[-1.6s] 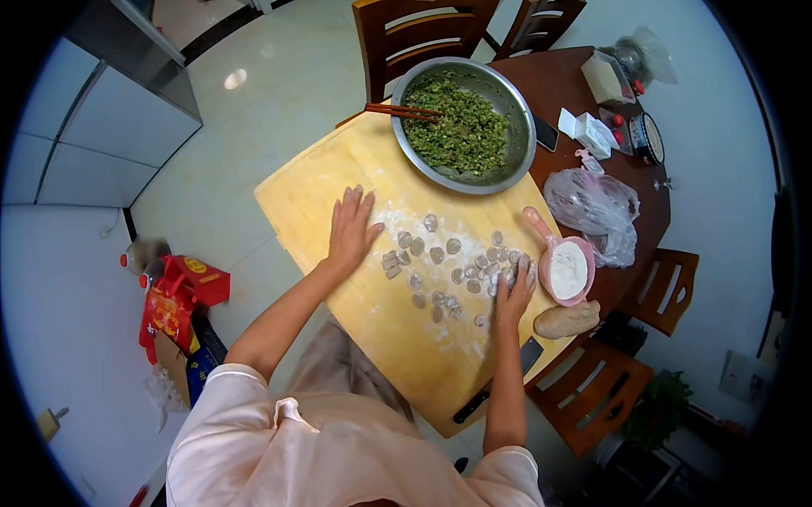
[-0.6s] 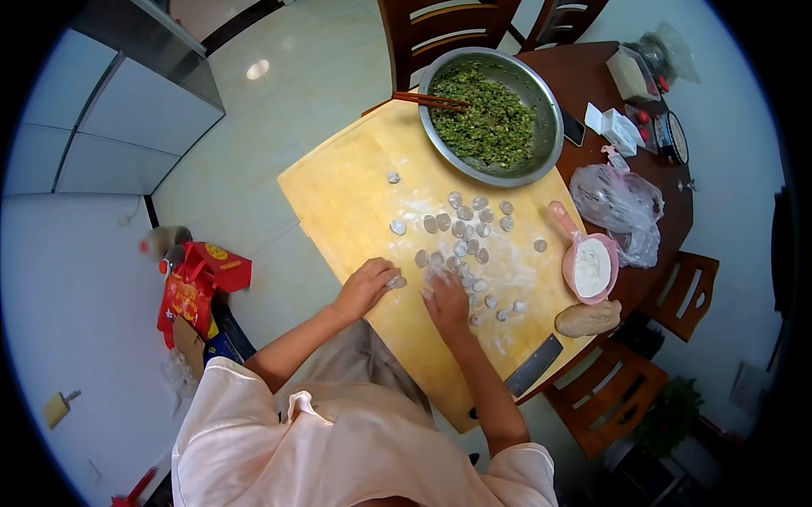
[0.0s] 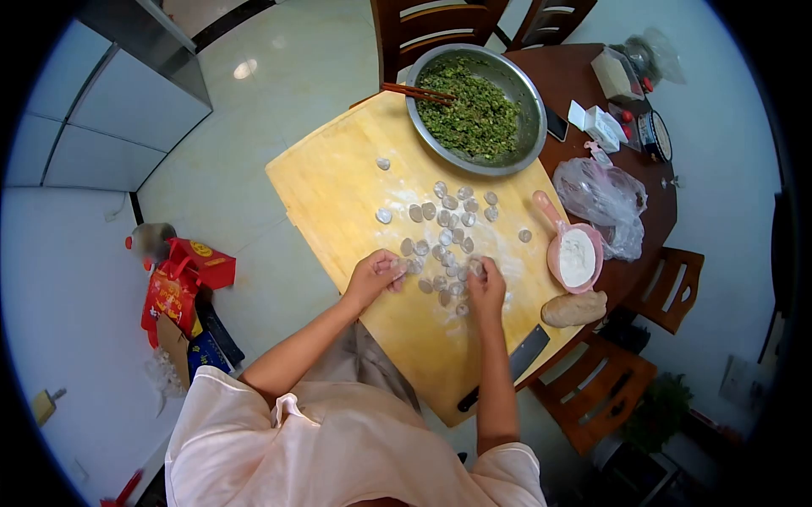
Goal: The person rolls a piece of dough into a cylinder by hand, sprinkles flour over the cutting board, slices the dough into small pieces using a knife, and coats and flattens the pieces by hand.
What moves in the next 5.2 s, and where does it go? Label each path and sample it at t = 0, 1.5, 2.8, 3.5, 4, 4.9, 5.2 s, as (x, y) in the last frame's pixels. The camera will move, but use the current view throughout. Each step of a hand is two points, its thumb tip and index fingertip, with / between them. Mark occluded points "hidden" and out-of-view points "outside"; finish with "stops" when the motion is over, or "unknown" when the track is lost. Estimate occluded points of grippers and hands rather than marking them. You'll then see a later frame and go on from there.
batch of small dough pieces: (444, 243) (449, 245) (450, 228) (455, 245) (456, 237) (448, 233) (459, 231)
left hand: (401, 269)/(402, 264) (419, 271)/(435, 239) (452, 230)/(456, 198) (419, 275)/(432, 241) (446, 247)/(449, 209) (424, 244)/(428, 208) (430, 297)/(444, 267)
right hand: (461, 277)/(467, 262) (443, 286)/(449, 258) (461, 223)/(468, 199) (458, 263)/(468, 239) (464, 254)/(477, 229) (439, 258)/(451, 230) (441, 295)/(453, 267)

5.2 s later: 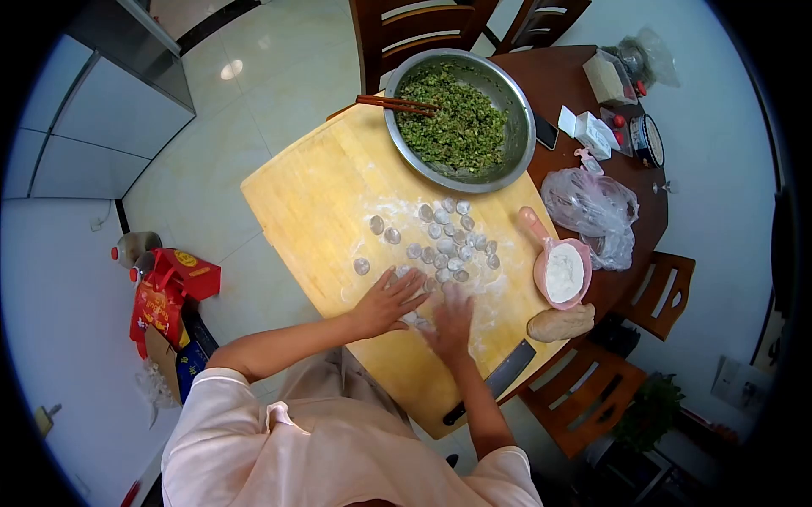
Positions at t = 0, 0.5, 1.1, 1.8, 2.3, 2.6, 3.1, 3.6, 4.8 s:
long wooden rolling pin: hidden hidden hidden (534, 407) (530, 365) (523, 342) (508, 344) (570, 422) (616, 466)
batch of small dough pieces: (441, 250) (431, 237) (427, 236) (432, 238) (429, 233) (430, 234) (426, 227) (422, 222) (422, 239)
left hand: (411, 318)/(425, 287) (443, 273)/(455, 239) (433, 266)/(439, 229) (398, 291)/(411, 258) (417, 302)/(434, 273) (411, 288)/(425, 257) (420, 306)/(437, 276) (419, 280)/(433, 251) (421, 228)/(430, 199)
right hand: (423, 316)/(435, 287) (457, 261)/(470, 236) (443, 249)/(453, 224) (481, 316)/(489, 300) (518, 340)/(538, 325) (516, 342)/(535, 328) (505, 352)/(522, 341) (566, 420)/(581, 419) (435, 223)/(447, 200)

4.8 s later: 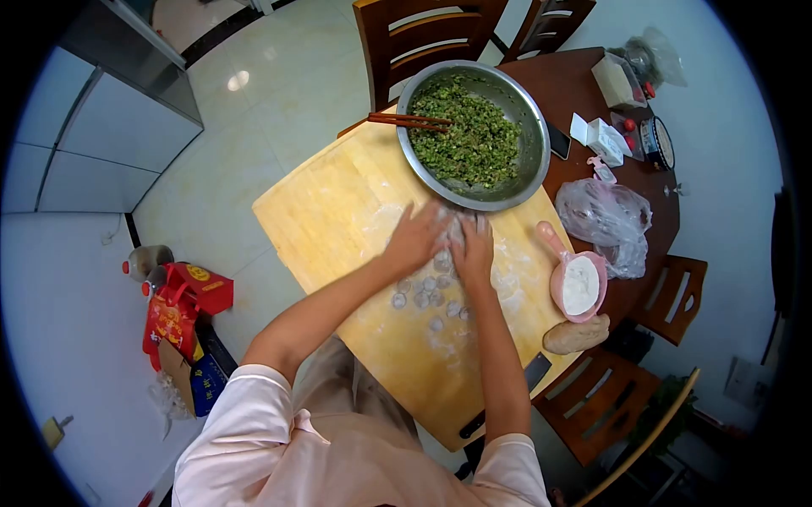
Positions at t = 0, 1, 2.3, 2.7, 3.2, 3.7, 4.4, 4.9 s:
batch of small dough pieces: (438, 257) (439, 274) (430, 267) (429, 272) (431, 271) stops
left hand: (437, 246)/(445, 217) (441, 313)/(452, 280) (411, 313)/(418, 305) (407, 320)/(411, 314) (420, 303)/(427, 289) (416, 327)/(424, 309) (413, 334)/(418, 324) (452, 265)/(455, 258)
right hand: (451, 241)/(463, 217) (448, 317)/(461, 290) (439, 294)/(445, 280) (492, 277)/(498, 274) (487, 280)/(493, 270) (498, 311)/(506, 293) (499, 304)/(507, 296) (471, 262)/(476, 251)

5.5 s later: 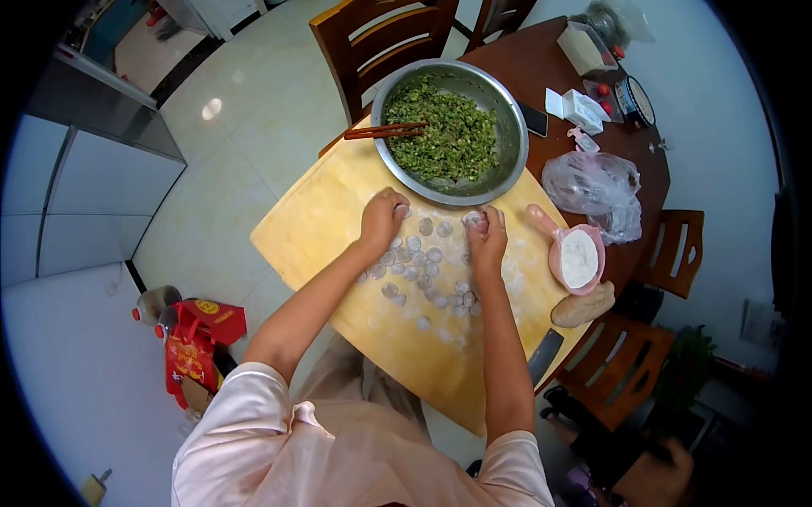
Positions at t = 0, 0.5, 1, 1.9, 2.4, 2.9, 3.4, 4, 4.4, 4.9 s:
batch of small dough pieces: (425, 264) (426, 263) (430, 265) (440, 274) (444, 271) (433, 268) (443, 265) (440, 252) (442, 252) (442, 260)
left hand: (406, 212)/(409, 200) (404, 221)/(406, 205) (428, 232)/(436, 220) (449, 244)/(451, 237) (455, 252)/(454, 241) (432, 300)/(434, 259) (431, 326)/(437, 293) (421, 301)/(420, 269) (429, 288)/(429, 265) (438, 306)/(440, 292)
right hand: (468, 226)/(477, 213) (470, 235)/(477, 222) (469, 257)/(479, 245) (476, 256)/(484, 250) (492, 251)/(497, 237) (454, 301)/(465, 270) (444, 324)/(446, 296) (446, 289)/(452, 262) (444, 302)/(444, 280) (438, 314)/(441, 291)

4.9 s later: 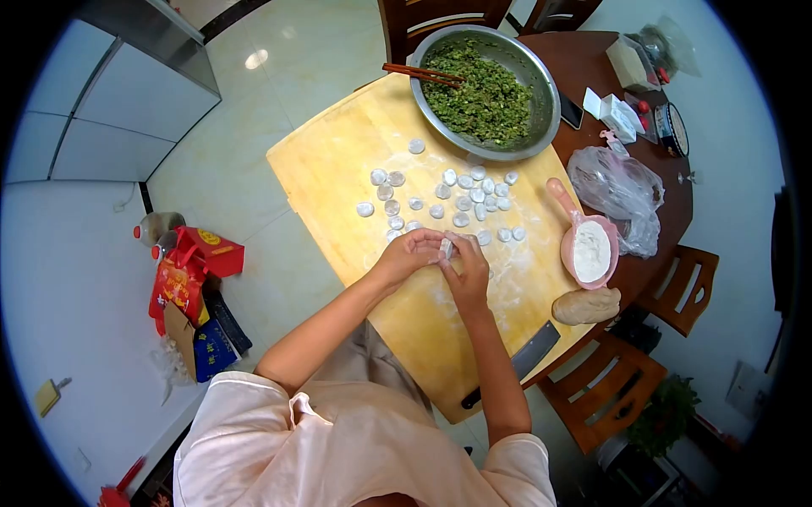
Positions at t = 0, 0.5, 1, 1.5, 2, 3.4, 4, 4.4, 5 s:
batch of small dough pieces: (454, 205) (445, 206) (446, 202) (448, 198) (451, 195) (457, 211) (468, 219) (461, 231) (463, 220)
left hand: (440, 252)/(445, 240) (394, 215)/(394, 210) (385, 226)/(388, 216) (392, 223)/(394, 215) (382, 197)/(384, 183) (429, 215)/(425, 173) (449, 247)/(461, 208) (460, 191)/(464, 163) (470, 270)/(482, 234)
right hand: (438, 261)/(447, 235) (417, 258)/(423, 234) (427, 250)/(431, 230) (400, 187)/(402, 170) (401, 178)/(403, 158) (463, 244)/(479, 215) (463, 254)/(481, 228) (474, 183)/(483, 163) (498, 254)/(514, 226)

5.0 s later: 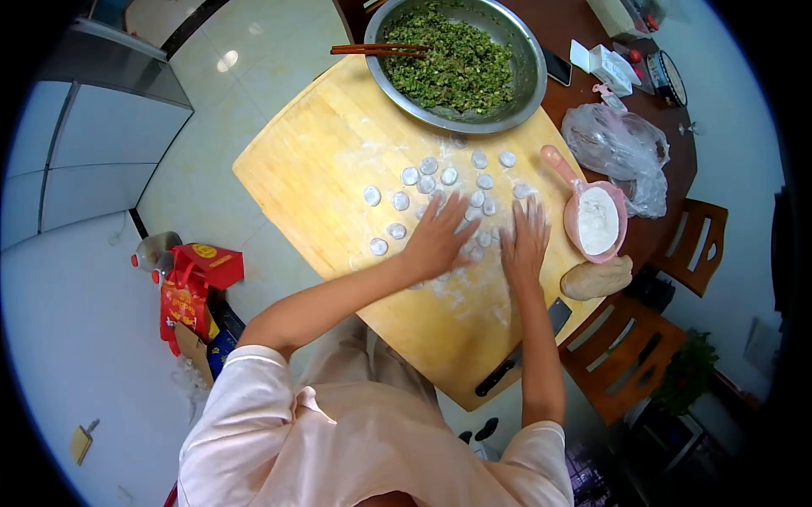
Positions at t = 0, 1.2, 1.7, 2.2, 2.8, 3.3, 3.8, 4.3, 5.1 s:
batch of small dough pieces: (452, 203) (447, 180) (457, 179) (443, 175) (436, 179) (436, 180) (436, 182) (447, 181) (450, 177)
left hand: (466, 258)/(473, 217) (442, 215)/(446, 184) (463, 186)/(473, 170) (457, 185)/(464, 175) (361, 214)/(358, 201) (350, 222)/(345, 222) (350, 223)/(340, 218) (358, 233)/(354, 220) (428, 232)/(435, 186)
right hand: (495, 234)/(509, 202) (467, 244)/(472, 220) (496, 198)/(507, 174) (476, 179)/(470, 160) (469, 225)/(481, 196) (409, 251)/(402, 224) (413, 245)/(409, 217) (479, 259)/(494, 231) (439, 219)/(449, 182)

